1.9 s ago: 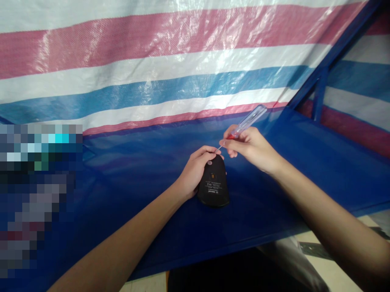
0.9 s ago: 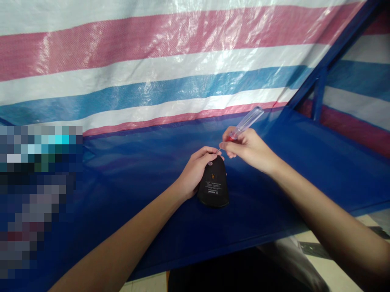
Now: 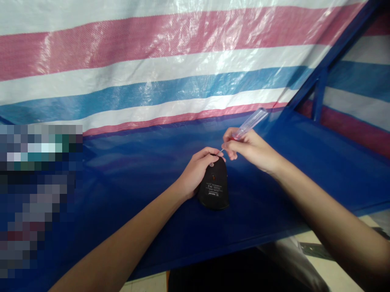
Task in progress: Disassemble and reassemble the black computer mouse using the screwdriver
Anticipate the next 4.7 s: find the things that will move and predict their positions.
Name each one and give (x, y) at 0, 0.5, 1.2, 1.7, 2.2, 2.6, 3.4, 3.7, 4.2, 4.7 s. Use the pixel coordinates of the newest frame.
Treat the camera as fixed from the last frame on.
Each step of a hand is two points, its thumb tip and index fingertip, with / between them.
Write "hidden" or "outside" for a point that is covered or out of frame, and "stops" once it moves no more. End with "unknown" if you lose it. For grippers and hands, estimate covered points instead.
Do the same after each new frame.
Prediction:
black computer mouse (base with circuit board): (214, 184) (214, 184) (215, 185) (215, 185) (215, 186) (215, 186) (215, 188) (215, 187) (218, 181) (217, 169)
clear-handled screwdriver: (244, 130) (250, 131) (249, 132) (247, 133) (240, 134) (229, 130) (230, 131) (240, 129) (248, 125) (246, 135)
left hand: (220, 158)/(222, 156) (220, 159)/(222, 156) (220, 159)/(221, 157) (220, 159)/(221, 157) (225, 158)/(228, 160) (224, 154)/(228, 159) (227, 159)/(231, 161) (226, 158)/(229, 159) (217, 156)/(221, 154) (207, 149)/(209, 147)
right hand: (223, 147)/(228, 146) (225, 146)/(230, 147) (228, 148)/(231, 150) (226, 151)/(229, 151) (215, 150)/(222, 152) (217, 150)/(222, 154) (216, 152)/(224, 155) (218, 146)/(225, 153) (223, 140)/(228, 143) (222, 146)/(219, 145)

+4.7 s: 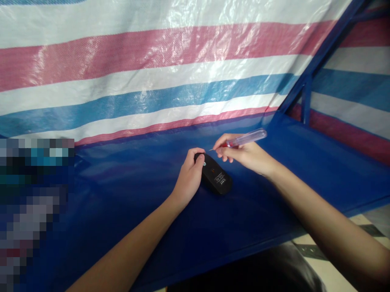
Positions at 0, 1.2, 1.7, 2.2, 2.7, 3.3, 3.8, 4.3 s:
black computer mouse (base with circuit board): (214, 174) (229, 179) (211, 164) stops
clear-handled screwdriver: (239, 141) (246, 136) (243, 137) (244, 140) (239, 136) (244, 138) (232, 134) (240, 135)
left hand: (203, 155)/(205, 153) (232, 198)/(241, 184) (215, 173)/(215, 162) stops
right hand: (218, 152)/(215, 151) (220, 144)/(219, 144) (227, 128)/(221, 146) (227, 143)/(230, 148) (225, 143)/(230, 139) (225, 131)/(233, 142) (228, 143)/(229, 134) (229, 130)/(235, 134)

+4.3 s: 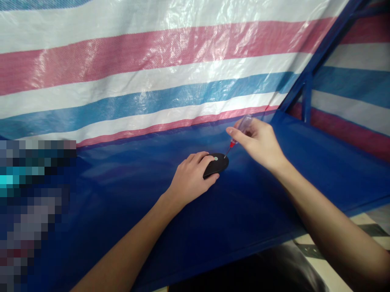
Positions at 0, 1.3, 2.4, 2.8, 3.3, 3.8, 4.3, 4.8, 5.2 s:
clear-handled screwdriver: (238, 135) (238, 134) (238, 134) (237, 135) (233, 132) (235, 131) (234, 131) (227, 136) (229, 135)
left hand: (214, 174)/(214, 161) (215, 173)/(213, 161) (215, 173)/(213, 161) (215, 173)/(213, 161) (215, 173)/(213, 161) (215, 174)/(213, 161) (219, 169)/(215, 160) (214, 163)/(214, 163) (213, 162)/(211, 165)
right hand: (227, 130)/(233, 134) (226, 129)/(230, 136) (227, 145)/(227, 137) (222, 135)/(225, 136) (223, 142)/(224, 127) (227, 139)/(228, 127) (226, 138)/(227, 126) (219, 144)/(219, 131) (223, 141)/(222, 129)

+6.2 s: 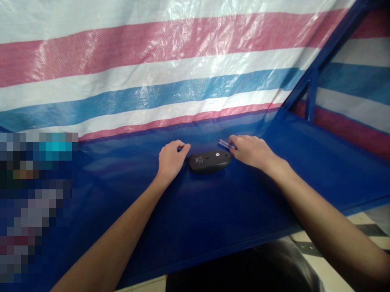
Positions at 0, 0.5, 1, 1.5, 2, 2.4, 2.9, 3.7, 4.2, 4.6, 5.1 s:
black computer mouse (base with circuit board): (209, 161) (204, 166) (212, 151) (211, 151) (211, 151) (212, 151) (213, 153) (212, 147) (210, 152) (213, 148) (213, 151)
left hand: (188, 145)/(187, 152) (189, 148)/(188, 154) (203, 160)/(199, 164) (203, 162)/(200, 165) (203, 162)/(200, 165) (204, 161)/(204, 159) (204, 159)/(204, 142) (210, 151)/(201, 144) (201, 141)/(204, 136) (204, 147)/(200, 133) (213, 157)/(195, 130)
right hand: (232, 146)/(229, 145) (209, 179)/(197, 158) (213, 163)/(205, 142) (212, 162)/(204, 143) (212, 162)/(204, 143) (211, 163)/(204, 142) (213, 167)/(205, 146) (214, 158)/(209, 131) (214, 165)/(203, 133) (216, 153)/(210, 127) (217, 158)/(209, 132)

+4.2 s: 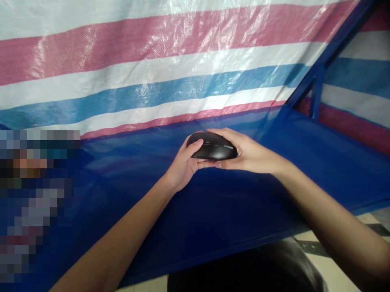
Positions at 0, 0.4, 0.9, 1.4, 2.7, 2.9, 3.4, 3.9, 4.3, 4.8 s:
left hand: (203, 139)/(206, 134) (207, 145)/(202, 131) (215, 156)/(197, 128) (215, 157)/(201, 131) (216, 158)/(204, 132) (216, 158)/(204, 133) (215, 156)/(204, 134) stops
right hand: (216, 164)/(205, 131) (219, 151)/(212, 125) (220, 156)/(211, 130) (217, 157)/(211, 133) (218, 154)/(213, 134) stops

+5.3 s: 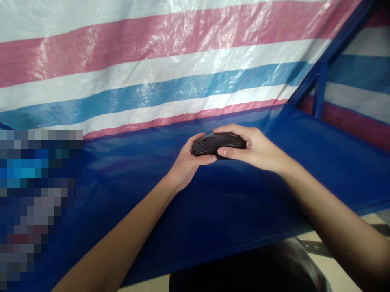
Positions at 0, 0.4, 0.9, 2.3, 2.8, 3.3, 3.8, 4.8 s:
black mouse top cover: (219, 143) (220, 141) (225, 129) hidden hidden hidden hidden hidden
left hand: (217, 158)/(206, 135) (217, 158)/(207, 135) (216, 157)/(208, 136) (218, 159)/(209, 141) (215, 156)/(204, 139) (215, 150)/(206, 139) (211, 148)/(206, 143) (213, 151)/(207, 143)
right hand: (218, 152)/(213, 134) (219, 150)/(214, 133) (224, 133)/(223, 122) (225, 142)/(216, 138) (227, 141)/(225, 137) (227, 143)/(224, 140) (225, 146)/(221, 143) (220, 146)/(217, 139)

